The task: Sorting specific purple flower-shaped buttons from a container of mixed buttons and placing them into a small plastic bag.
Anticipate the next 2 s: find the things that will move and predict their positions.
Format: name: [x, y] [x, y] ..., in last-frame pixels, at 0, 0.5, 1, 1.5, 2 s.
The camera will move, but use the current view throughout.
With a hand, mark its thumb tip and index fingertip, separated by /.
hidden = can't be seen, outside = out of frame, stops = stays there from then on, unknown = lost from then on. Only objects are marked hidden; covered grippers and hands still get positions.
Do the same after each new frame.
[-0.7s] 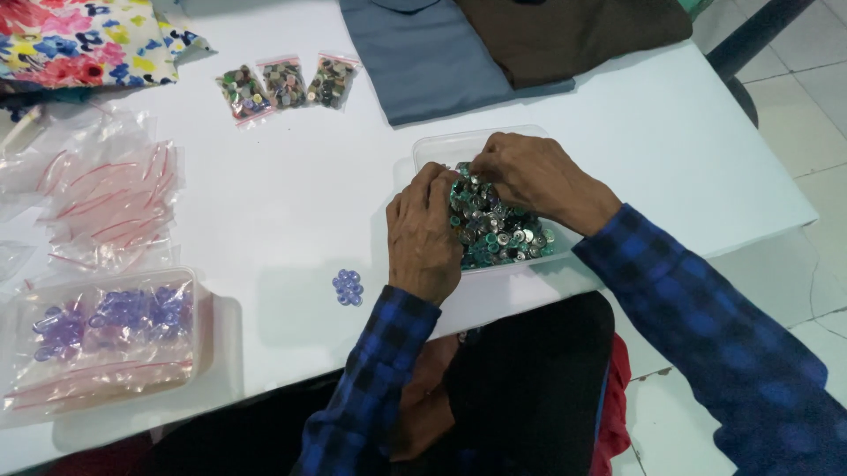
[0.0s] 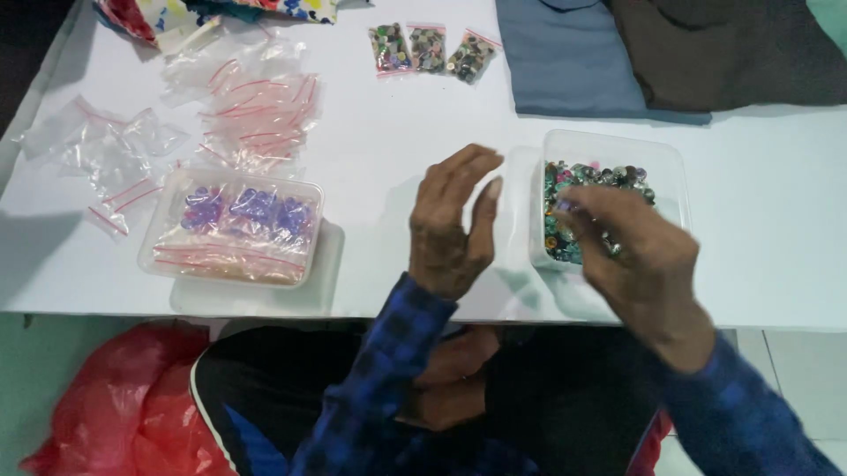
left hand: [489, 182]/[496, 160] [441, 272]/[428, 245] [436, 271]/[436, 241] [434, 273]/[435, 243] [436, 279]/[424, 255]
right hand: [562, 216]/[566, 199] [444, 266]/[452, 260] [450, 270]/[453, 242] [450, 272]/[453, 240] [442, 280]/[450, 241]

